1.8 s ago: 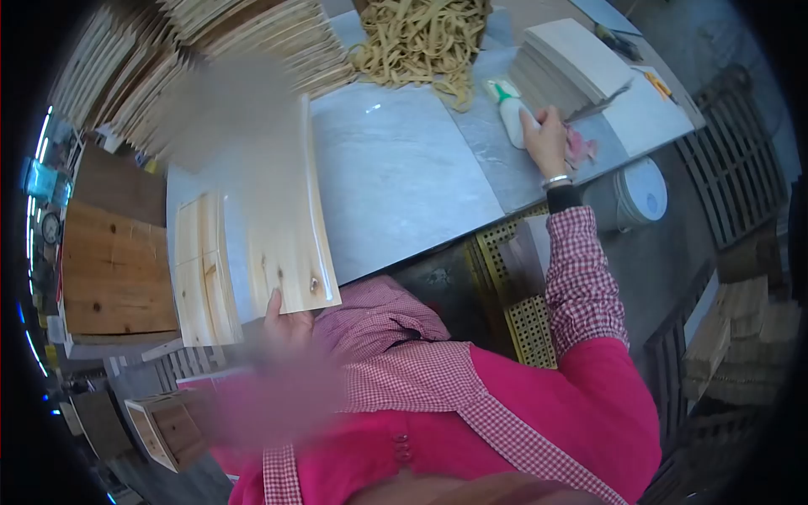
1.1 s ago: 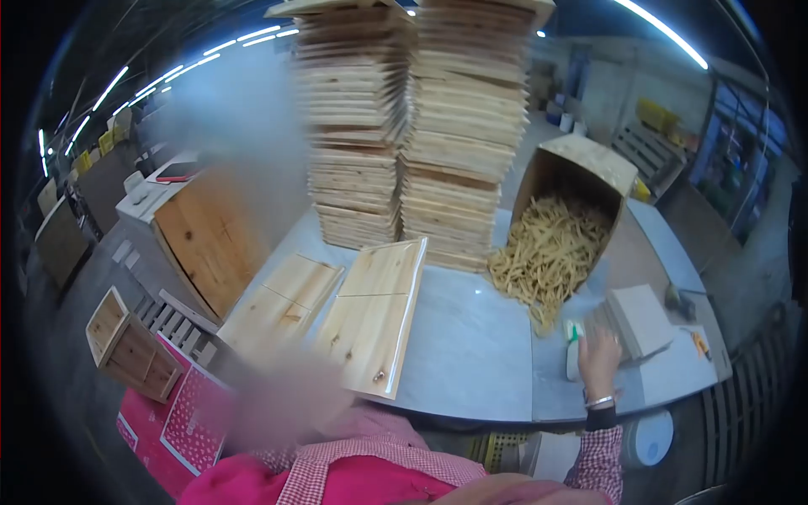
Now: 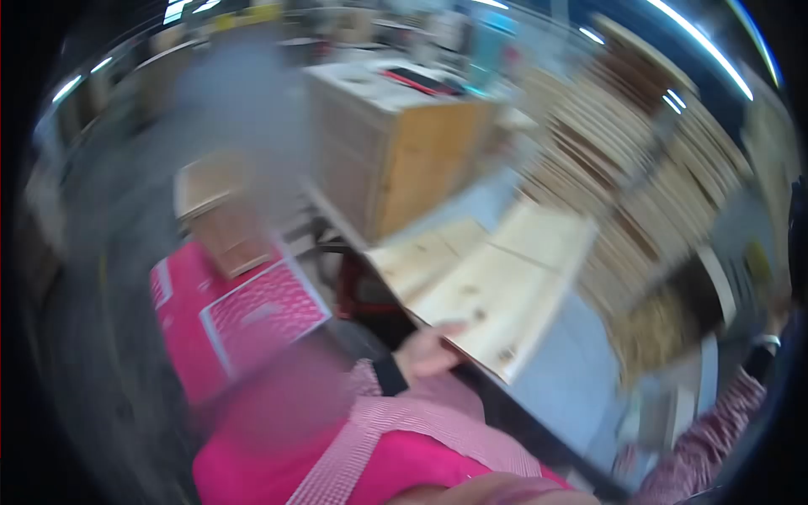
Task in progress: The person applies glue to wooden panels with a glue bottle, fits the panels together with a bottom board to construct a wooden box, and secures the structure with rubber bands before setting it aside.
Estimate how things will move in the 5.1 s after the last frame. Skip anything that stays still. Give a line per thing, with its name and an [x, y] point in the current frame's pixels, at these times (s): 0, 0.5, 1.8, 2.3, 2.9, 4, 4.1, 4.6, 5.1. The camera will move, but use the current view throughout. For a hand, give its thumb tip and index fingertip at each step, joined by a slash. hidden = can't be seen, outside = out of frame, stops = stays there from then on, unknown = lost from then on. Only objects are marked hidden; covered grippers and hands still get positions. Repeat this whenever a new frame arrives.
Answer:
glued wooden panel with small knots: [515, 285] [527, 305] [499, 285] [534, 295] [545, 314] [531, 304] [533, 309] [520, 302] [529, 306]
wooden panel with brown streaks: [770, 177] [687, 328] [527, 354] [531, 350] [563, 359] [530, 372] [531, 372] [524, 377] [536, 354]
small thin square board: [573, 485] [573, 485] [573, 485] [573, 485] [573, 485] [573, 485] [573, 485] [578, 490] [622, 368]
left hand: [460, 323]/[473, 312] [468, 322]/[487, 312] [483, 319]/[479, 304] [510, 335]/[498, 337] [509, 361]/[515, 335] [492, 345]/[489, 339] [507, 350]/[496, 341] [489, 343]/[477, 333] [506, 352]/[505, 347]
right hand: [785, 245]/[789, 240] [698, 390]/[701, 389] [522, 405]/[530, 372] [520, 400]/[537, 366] [513, 401]/[530, 366] [638, 449]/[636, 453] [645, 456]/[640, 460] [552, 493]/[569, 493] [642, 384]/[645, 381]

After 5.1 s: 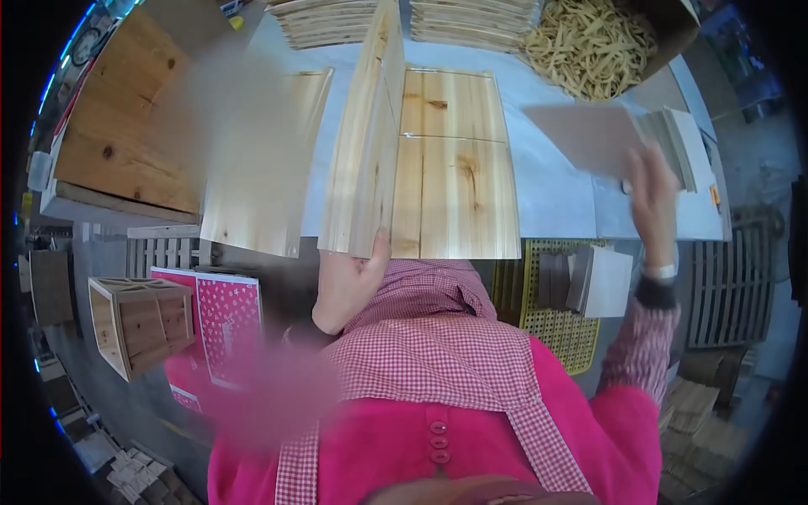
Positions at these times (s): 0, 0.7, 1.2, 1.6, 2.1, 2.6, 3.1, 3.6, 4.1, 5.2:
glued wooden panel with small knots: [366, 145] [358, 143] [371, 143] [368, 128] [369, 124] [383, 129] [384, 202] [386, 183] [387, 187] [380, 194]
small thin square board: [587, 136] [453, 40] [441, 43] [445, 37] [444, 36] [459, 33] stops
left hand: [382, 236]/[378, 225] [377, 241]/[374, 230] [388, 244]/[378, 234] [387, 239]/[378, 223] [389, 238]/[385, 217] [378, 306]/[374, 284] [468, 320]/[468, 291] [467, 296]/[468, 276] [485, 298]/[486, 281] [559, 255]/[573, 238]
right hand: [635, 158]/[637, 148] [481, 20]/[482, 18] [455, 29]/[462, 12] [454, 25]/[462, 8] [449, 27]/[462, 15] [670, 120]/[674, 121] [515, 158]/[523, 140] [491, 175]/[500, 146] [496, 188]/[510, 147] [504, 373]/[536, 347]

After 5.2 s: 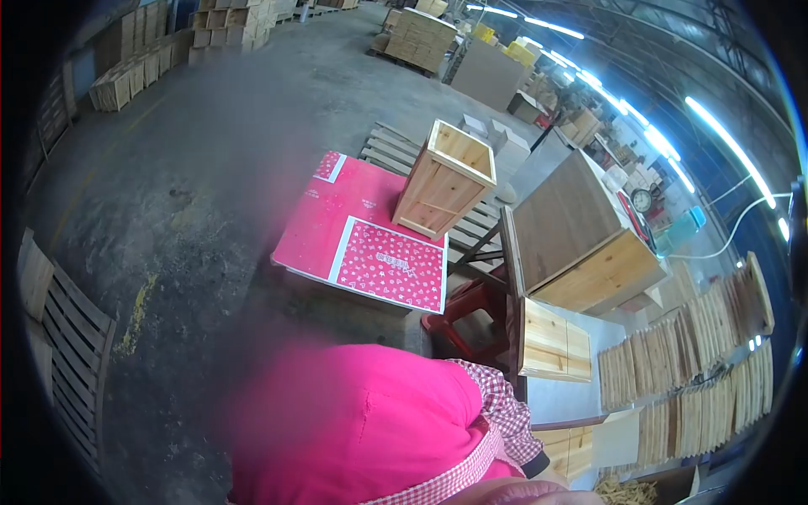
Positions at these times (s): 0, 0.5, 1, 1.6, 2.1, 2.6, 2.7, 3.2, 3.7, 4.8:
glued wooden panel with small knots: [574, 423] [570, 422] [564, 421] [585, 420] [583, 413] [581, 413] [579, 413] [585, 413] [583, 412] [606, 418]
glued wooden panel: [760, 290] [760, 290] [760, 290] hidden hidden hidden hidden hidden hidden [768, 321]
large thin square board: hidden hidden [568, 495] [565, 489] [601, 453] [594, 447] [593, 446] [590, 446] [587, 445] [595, 457]

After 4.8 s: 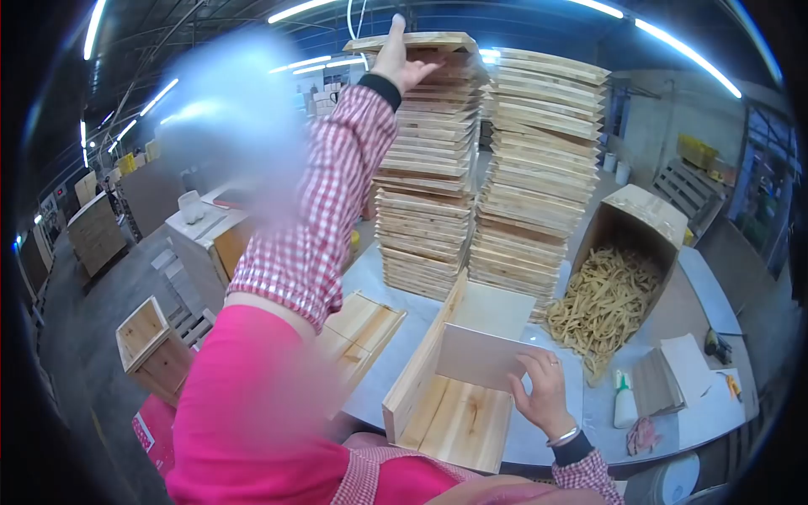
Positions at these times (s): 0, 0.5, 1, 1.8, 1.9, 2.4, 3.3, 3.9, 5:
glued wooden panel with small knots: [423, 366] [423, 366] [423, 366] [377, 367] [381, 366] [380, 369] [398, 374] [409, 378] [404, 383]
glued wooden panel: [414, 44] [325, 147] [621, 352] [560, 402] [555, 400] [545, 402] [536, 392] [526, 395] [500, 455]
striped wooden panel: [357, 338] [357, 338] [357, 338] hidden hidden hidden hidden hidden [342, 345]
left hand: [405, 21]/[410, 44] [402, 116]/[423, 108] [507, 428]/[531, 417] [471, 271]/[473, 269] [475, 278]/[475, 278] [474, 277]/[472, 280] [479, 284]/[477, 283] [474, 326]/[472, 324] [297, 363]/[305, 359]
right hand: [515, 378]/[521, 357] [480, 349]/[522, 301] [620, 417]/[636, 399] [565, 440]/[574, 429] [560, 441]/[567, 429] [546, 444]/[563, 415] [521, 453]/[534, 412] [554, 349]/[535, 352] [612, 436]/[605, 431]

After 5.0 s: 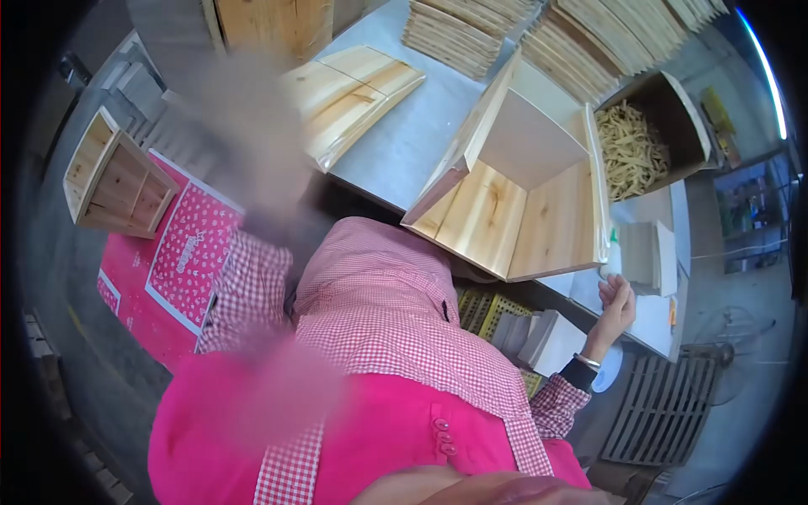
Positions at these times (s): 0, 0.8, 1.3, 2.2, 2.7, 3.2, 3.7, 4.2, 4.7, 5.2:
glued wooden panel with small knots: [461, 158] [461, 158] [461, 158] [436, 195] [447, 190] [443, 190] [444, 195] [445, 201] stops
glued wooden panel: [566, 208] [566, 208] [566, 208] [566, 208] [566, 208] [536, 268] [545, 267] [556, 266] stops
striped wooden panel: [347, 101] [612, 67] [567, 138] [551, 140] [557, 157] [562, 174] [543, 166] [541, 155] stops
tan rubber band: hidden hidden hidden hidden hidden hidden [611, 198] [642, 168] [618, 169] [535, 202]
left hand: [299, 115]/[306, 113] [602, 185]/[603, 169] [487, 197]/[490, 122] [473, 173]/[488, 136] [468, 159]/[487, 132] [452, 152]/[464, 129] [408, 141]/[391, 97] [398, 138]/[383, 100] [565, 182]/[626, 105] [415, 189]/[401, 169]
right hand: [627, 283]/[617, 275] [631, 228]/[645, 156] [606, 232]/[595, 186] [581, 220]/[579, 195] [596, 246]/[622, 225] [600, 263]/[613, 241] [622, 190]/[622, 196] [644, 160]/[640, 166] [638, 190]/[637, 179] [641, 273]/[629, 286]

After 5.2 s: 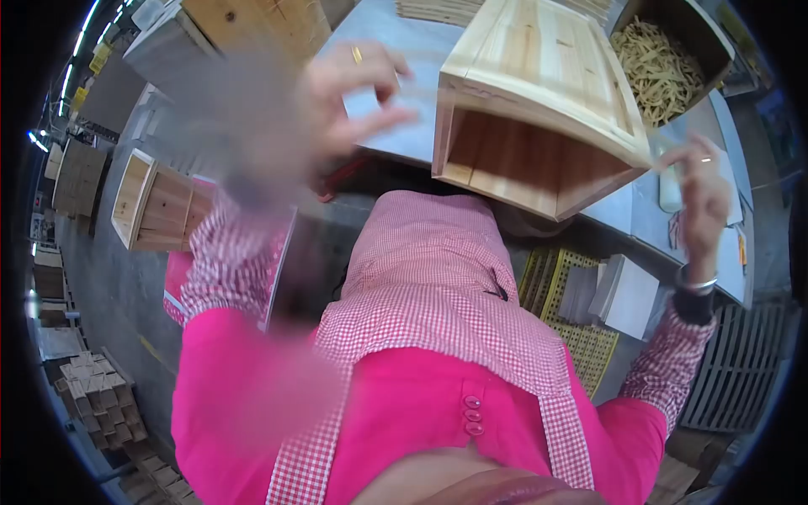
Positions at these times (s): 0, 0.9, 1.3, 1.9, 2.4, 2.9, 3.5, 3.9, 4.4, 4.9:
glued wooden panel with small knots: [452, 136] [439, 127] [443, 120] [452, 105] [463, 87] hidden hidden hidden [475, 118] hidden
wooden panel with brown streaks: [508, 167] [513, 165] [516, 156] [522, 136] [529, 112] [546, 141] [544, 148] [542, 152] [540, 158] [566, 156]
glued wooden panel: [596, 183] [596, 189] [599, 183] [603, 169] [607, 154] hidden hidden hidden [620, 179] [644, 176]
striped wooden panel: [545, 69] [538, 82] [540, 52] [542, 67] [547, 52] [565, 68] [555, 81] [564, 73] [569, 65] [594, 53]
tan rubber band: [530, 98] [536, 95] [497, 91] [533, 73] [527, 64] [519, 7] [555, 48] stops
tan rubber band: hidden hidden hidden hidden hidden hidden [610, 99] [620, 103] [670, 94] [612, 53]
left hand: [401, 117]/[378, 100] [416, 173]/[423, 157] [617, 162]/[662, 148] [637, 162]/[646, 151] [477, 94]/[477, 47] [453, 97]/[460, 70] [430, 102]/[438, 73] [448, 94]/[452, 62] [451, 89]/[460, 54] [557, 67]/outside
right hand: [687, 168]/[680, 191] [602, 185]/[612, 172] [624, 168]/[624, 155] [608, 83]/[606, 86] [589, 68]/[591, 54] [559, 3]/[569, 7] [629, 106]/[629, 104] [645, 106]/[646, 107] [674, 72]/[677, 77] [636, 58]/[642, 51]

